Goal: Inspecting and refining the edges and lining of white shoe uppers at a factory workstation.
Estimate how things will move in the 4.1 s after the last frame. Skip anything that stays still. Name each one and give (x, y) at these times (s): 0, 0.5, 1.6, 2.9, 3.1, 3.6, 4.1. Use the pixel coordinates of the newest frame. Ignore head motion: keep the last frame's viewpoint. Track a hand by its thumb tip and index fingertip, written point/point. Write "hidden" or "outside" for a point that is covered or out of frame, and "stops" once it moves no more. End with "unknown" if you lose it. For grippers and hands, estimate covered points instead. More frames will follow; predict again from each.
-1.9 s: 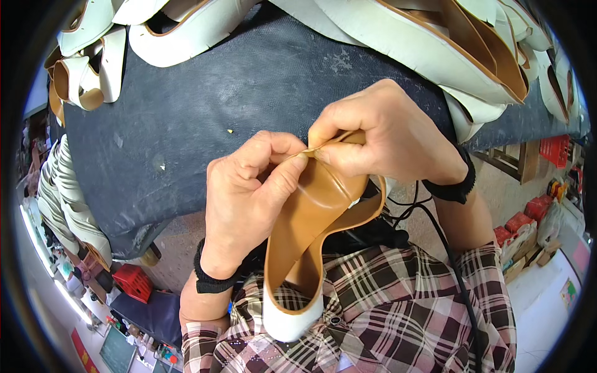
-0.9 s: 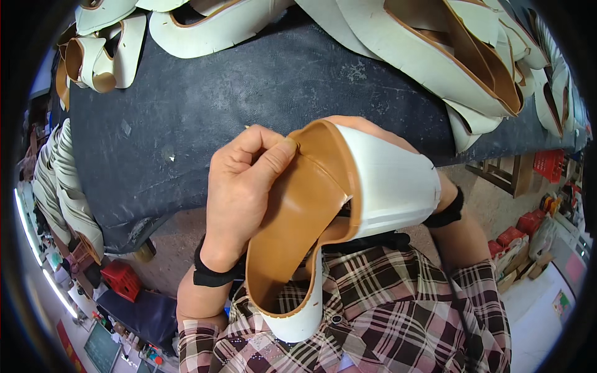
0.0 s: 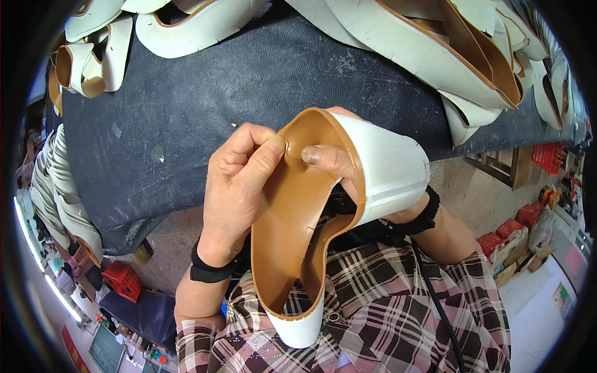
white shoe upper with tan lining: (317, 210) (275, 214) hidden hidden hidden hidden hidden
white shoe upper with tan lining: (196, 26) (196, 26) (190, 24) (318, 169) (315, 178) (288, 186) (290, 187)
left hand: (276, 141)/(282, 149) (248, 162)/(241, 164) (259, 26)/(253, 4) (285, 131)/(283, 102) (280, 130)/(283, 117) (270, 130)/(273, 121) (271, 138)/(276, 127)
right hand: (314, 158)/(302, 129) (264, 170)/(260, 144) (269, 145)/(271, 136) (311, 121)/(311, 117) (307, 120)/(305, 116) (297, 138)/(289, 129) (290, 128)/(292, 118)

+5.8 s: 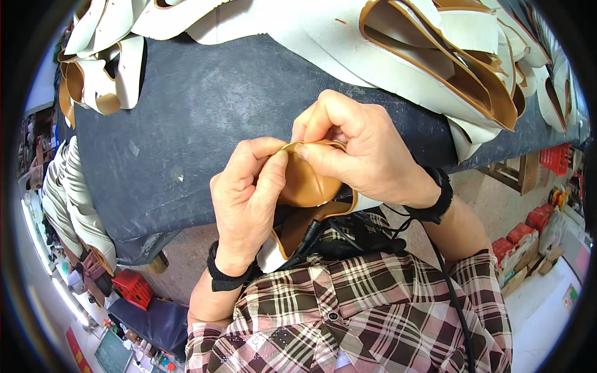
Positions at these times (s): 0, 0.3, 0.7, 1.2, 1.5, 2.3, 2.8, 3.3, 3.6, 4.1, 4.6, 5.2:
white shoe upper with tan lining: (308, 198) (308, 198) (322, 206) (333, 204) (342, 202) (334, 202) (327, 210) (303, 212) (246, 232) (109, 30) (90, 29) (90, 29)
white shoe upper with tan lining: (173, 19) (173, 19) (173, 19) (173, 19) (173, 19) (173, 19) (173, 19) (173, 19) (173, 19) (173, 19) outside (223, 27)
left hand: (281, 155)/(284, 147) (291, 153)/(293, 148) (298, 160)/(301, 167) (310, 169)/(314, 171) (324, 170)/(323, 174) (315, 170)/(319, 171) (303, 190)/(305, 194) (258, 233)/(249, 234) (175, 219)/(163, 208) unknown
right hand: (306, 149)/(316, 143) (313, 147)/(317, 136) (315, 166)/(317, 147) (332, 172)/(319, 150) (344, 164)/(320, 146) (339, 160)/(320, 144) (316, 194)/(299, 171) (264, 233)/(248, 208) (178, 212)/(147, 209) (224, 60)/(235, 38) (280, 62)/(282, 48) (308, 33)/(311, 7)

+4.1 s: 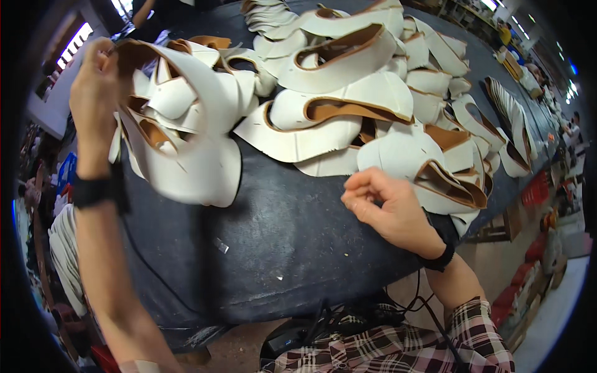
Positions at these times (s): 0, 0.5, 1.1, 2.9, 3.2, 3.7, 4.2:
white shoe upper with tan lining: (177, 117) (151, 103) stops
white shoe upper with tan lining: (291, 138) (295, 132) (346, 188) (389, 287) (391, 285) (395, 282) (398, 280)
white shoe upper with loose tan lining: (340, 103) (340, 103) (378, 125) (374, 194) stops
left hand: (120, 56)/(112, 52) (309, 162)/(303, 131) (362, 212)/(336, 165) (361, 267)/(359, 262) (363, 265)/(362, 261) stops
right hand: (350, 206)/(351, 192) (356, 202)/(353, 192) (383, 190)/(368, 162) (367, 258)/(364, 255) (371, 256)/(366, 255) (381, 258)/(371, 255) (381, 259)/(372, 255)

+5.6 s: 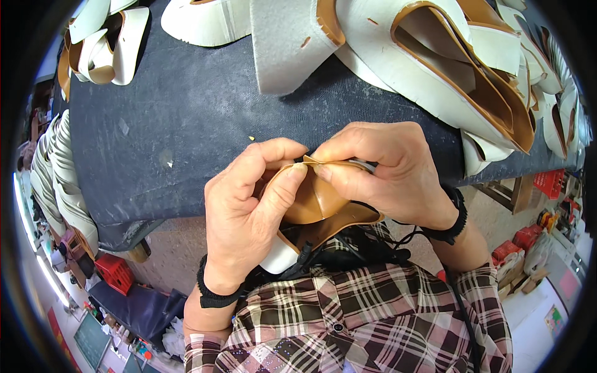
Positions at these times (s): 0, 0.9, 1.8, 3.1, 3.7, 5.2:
white shoe upper with tan lining: (317, 210) (313, 197) (312, 214) (308, 228) (322, 229) (254, 209)
left hand: (300, 168)/(298, 150) (287, 151)/(288, 150) (280, 173)/(289, 179) (272, 181)/(273, 188) (280, 184)/(283, 192) (154, 194)/(148, 200)
right hand: (328, 167)/(324, 162) (334, 155)/(326, 129) (317, 176)/(306, 165) (297, 194)/(278, 165) (314, 189)/(290, 167) (246, 144)/(227, 118)

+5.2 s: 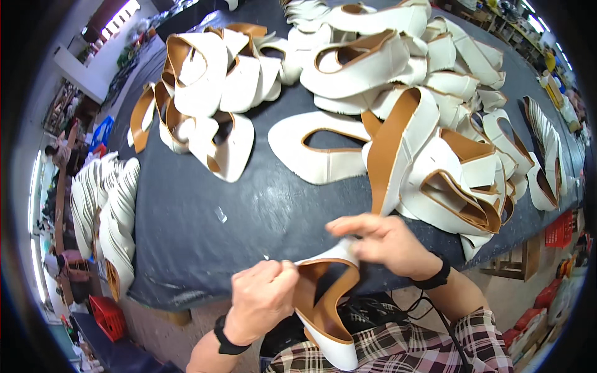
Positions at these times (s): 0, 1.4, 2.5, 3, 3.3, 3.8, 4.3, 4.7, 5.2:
white shoe upper with tan lining: (326, 294) (239, 89) stops
white shoe upper with tan lining: (322, 146) (329, 249) (372, 288) (365, 290) (361, 290) (365, 290) (370, 286) stops
left hand: (287, 270)/(286, 272) (356, 264)/(349, 251) (358, 263)/(358, 255) (349, 261)/(351, 252) (348, 260)/(348, 256) (351, 261)/(350, 259) (358, 257)/(356, 256) (363, 257)/(360, 256) (363, 259)/(363, 254)
right hand: (351, 249)/(337, 234) (372, 222)/(374, 195) (373, 256)/(369, 257) (366, 257)/(360, 253) (363, 262)/(356, 259) (372, 264)/(362, 259) (376, 261)/(368, 256) (375, 258)/(373, 255) (376, 256)/(376, 254)

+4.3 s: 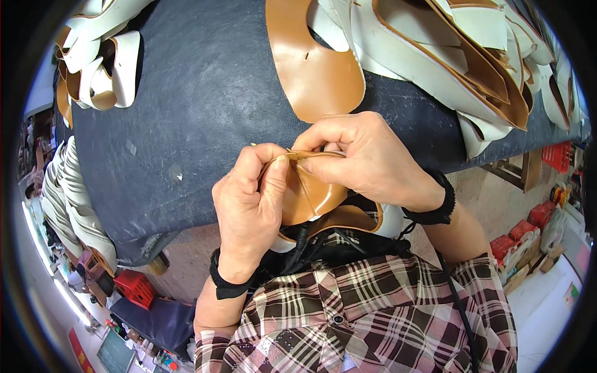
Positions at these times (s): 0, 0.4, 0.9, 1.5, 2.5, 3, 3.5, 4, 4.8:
white shoe upper with tan lining: (317, 200) (321, 198) (317, 198) (320, 198) (326, 204) (314, 192) (313, 207) (267, 213) hidden
left hand: (283, 159)/(281, 158) (288, 160)/(282, 158) (289, 162)/(290, 152) (295, 161)/(292, 157) (291, 163)/(301, 170) (269, 148)/(278, 153) (281, 183)/(272, 183) (243, 185)/(234, 192) unknown
right hand: (313, 162)/(301, 155) (309, 158)/(307, 153) (310, 154)/(310, 151) (317, 156)/(318, 153) (313, 171)/(303, 149) (339, 97)/(331, 85) (333, 178)/(333, 162) (266, 200)/(270, 194) (329, 184)/(335, 166)

